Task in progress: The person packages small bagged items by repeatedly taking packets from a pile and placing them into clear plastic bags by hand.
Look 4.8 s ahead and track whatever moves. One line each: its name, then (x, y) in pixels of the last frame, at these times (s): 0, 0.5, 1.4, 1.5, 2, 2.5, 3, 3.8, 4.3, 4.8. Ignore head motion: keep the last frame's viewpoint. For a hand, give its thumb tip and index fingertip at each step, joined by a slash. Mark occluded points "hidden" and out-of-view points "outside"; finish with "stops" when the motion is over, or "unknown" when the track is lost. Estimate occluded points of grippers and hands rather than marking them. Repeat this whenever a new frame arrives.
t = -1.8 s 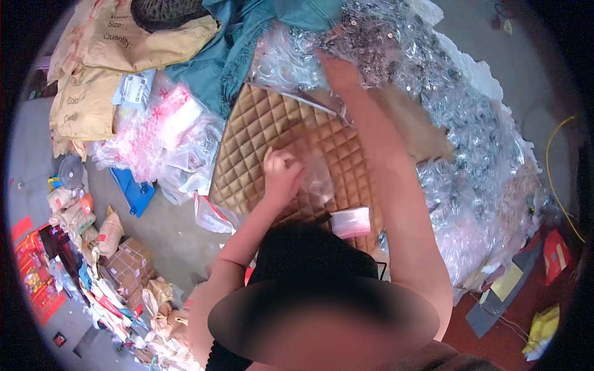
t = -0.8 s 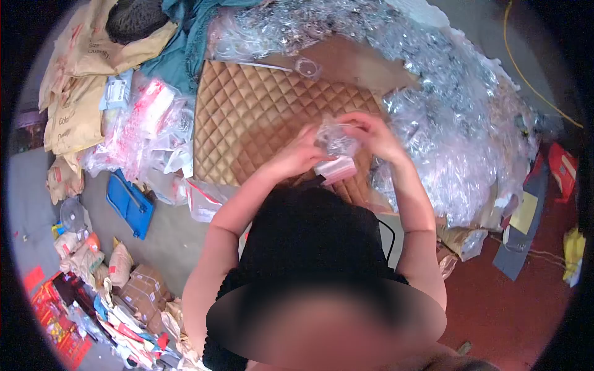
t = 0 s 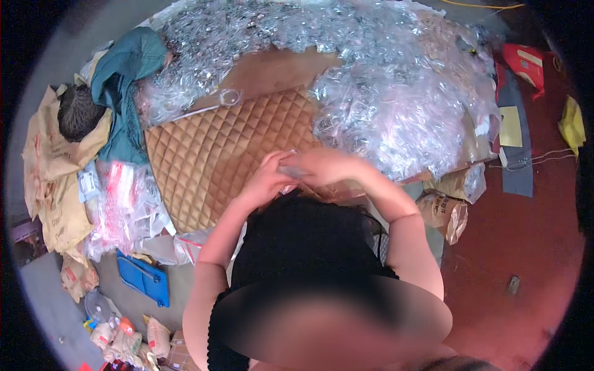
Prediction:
clear zip bag: (293, 172) (379, 72) hidden hidden hidden hidden hidden hidden hidden hidden
bunch of small clear packets: (293, 172) (380, 74) hidden hidden hidden hidden hidden hidden hidden hidden
clear zip bag: hidden hidden (269, 148) (268, 150) (242, 156) (217, 152) (209, 138) (248, 143) (244, 141) (265, 148)
bunch of small clear packets: hidden hidden hidden (322, 51) (231, 94) (224, 99) (200, 82) (260, 129) (301, 122) (277, 145)
left hand: (291, 185)/(296, 180) (285, 170)/(289, 160) (258, 154)/(255, 152) (256, 155)/(256, 152) (239, 149)/(236, 152) (210, 149)/(204, 147) (208, 162)/(199, 145) (256, 166)/(262, 158) (249, 165)/(254, 157) (257, 169)/(266, 162)
right hand: (302, 181)/(294, 173) (396, 62)/(388, 59) (325, 50)/(325, 47) (319, 45)/(319, 45) (227, 96)/(229, 86) (223, 96)/(223, 92) (193, 78)/(189, 76) (269, 124)/(266, 120) (300, 120)/(296, 112) (283, 140)/(276, 129)

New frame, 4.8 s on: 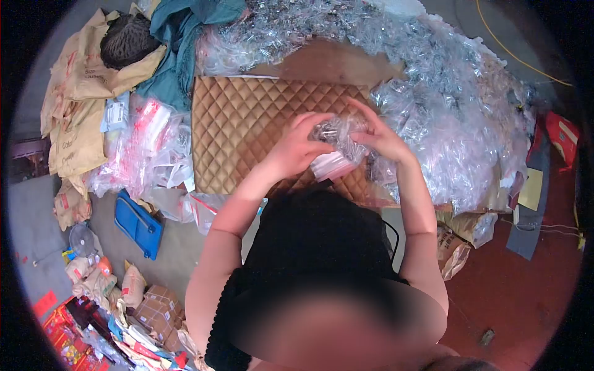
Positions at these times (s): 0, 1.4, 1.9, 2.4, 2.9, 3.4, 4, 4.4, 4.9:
clear zip bag: (334, 134) (355, 141) (453, 121) hidden hidden hidden hidden hidden hidden
bunch of small clear packets: (347, 135) (355, 142) (453, 123) hidden hidden hidden hidden hidden hidden
clear zip bag: hidden hidden hidden (332, 136) (311, 135) (278, 136) (237, 118) (266, 102) (301, 132)
bunch of small clear packets: hidden hidden hidden hidden (313, 47) (300, 32) (234, 64) (287, 86) (313, 115)
left hand: (321, 152)/(334, 148) (329, 148)/(342, 146) (317, 168)/(319, 164) (319, 138)/(315, 136) (295, 131)/(297, 129) (271, 132)/(265, 134) (227, 135)/(226, 126) (259, 129)/(262, 116) (294, 155)/(302, 149)
right hand: (352, 133)/(347, 120) (367, 151)/(365, 149) (455, 117)/(457, 115) (444, 67)/(446, 68) (319, 39)/(318, 36) (303, 21)/(305, 15) (234, 65)/(231, 63) (285, 77)/(280, 77) (313, 113)/(314, 100)

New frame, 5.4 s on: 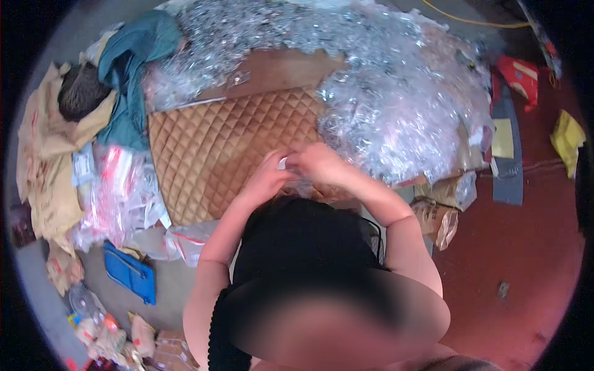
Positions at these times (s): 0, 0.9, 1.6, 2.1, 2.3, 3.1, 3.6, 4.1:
clear zip bag: (290, 164) (306, 160) (352, 128) (436, 99) hidden hidden hidden hidden
bunch of small clear packets: (293, 164) (307, 161) (352, 130) (436, 99) hidden hidden hidden hidden
clear zip bag: hidden hidden hidden hidden hidden (275, 158) (243, 148) (202, 152)
bunch of small clear packets: hidden hidden hidden hidden hidden hidden (234, 90) (225, 74)
left hand: (290, 181)/(298, 178) (296, 178)/(302, 172) (309, 141)/(311, 126) (285, 181)/(285, 177) (285, 180)/(280, 176) (264, 159)/(266, 156) (242, 153)/(236, 156) (197, 146)/(192, 143)
right hand: (302, 165)/(291, 161) (323, 155)/(323, 151) (362, 118)/(358, 120) (430, 98)/(433, 98) (443, 103)/(447, 100) (341, 45)/(342, 44) (233, 89)/(233, 86) (218, 69)/(218, 62)

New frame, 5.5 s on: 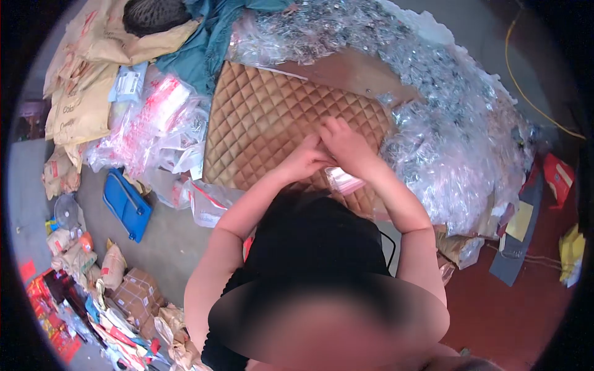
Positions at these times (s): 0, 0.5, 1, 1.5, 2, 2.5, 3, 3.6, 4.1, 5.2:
clear zip bag: (325, 150) (365, 161) (350, 160) (330, 150) (340, 169) (464, 130) hidden hidden hidden hidden
bunch of small clear packets: hidden (369, 160) (350, 166) (337, 152) (340, 170) (464, 132) hidden hidden hidden hidden
small packet of metal parts: (386, 98) (386, 98) (386, 98) (386, 98) (386, 98) (386, 98) (386, 98) (377, 94) (297, 48) (316, 67)
clear zip bag: hidden hidden hidden hidden hidden hidden hidden (328, 157) (283, 136) (275, 137)
left hand: (328, 168)/(334, 164) (351, 173)/(360, 173) (343, 163)/(347, 160) (323, 151)/(326, 148) (325, 168)/(330, 166) (344, 185)/(355, 172) (333, 178)/(335, 177) (321, 146)/(319, 146) (284, 136)/(277, 133) (269, 134)/(272, 128)
right hand: (337, 151)/(327, 135) (361, 160)/(362, 147) (363, 159)/(363, 147) (363, 151)/(368, 145) (339, 170)/(332, 158) (477, 133)/(473, 127) (491, 155)/(495, 156) (375, 92)/(377, 84) (303, 58)/(293, 43) (327, 78)/(322, 67)

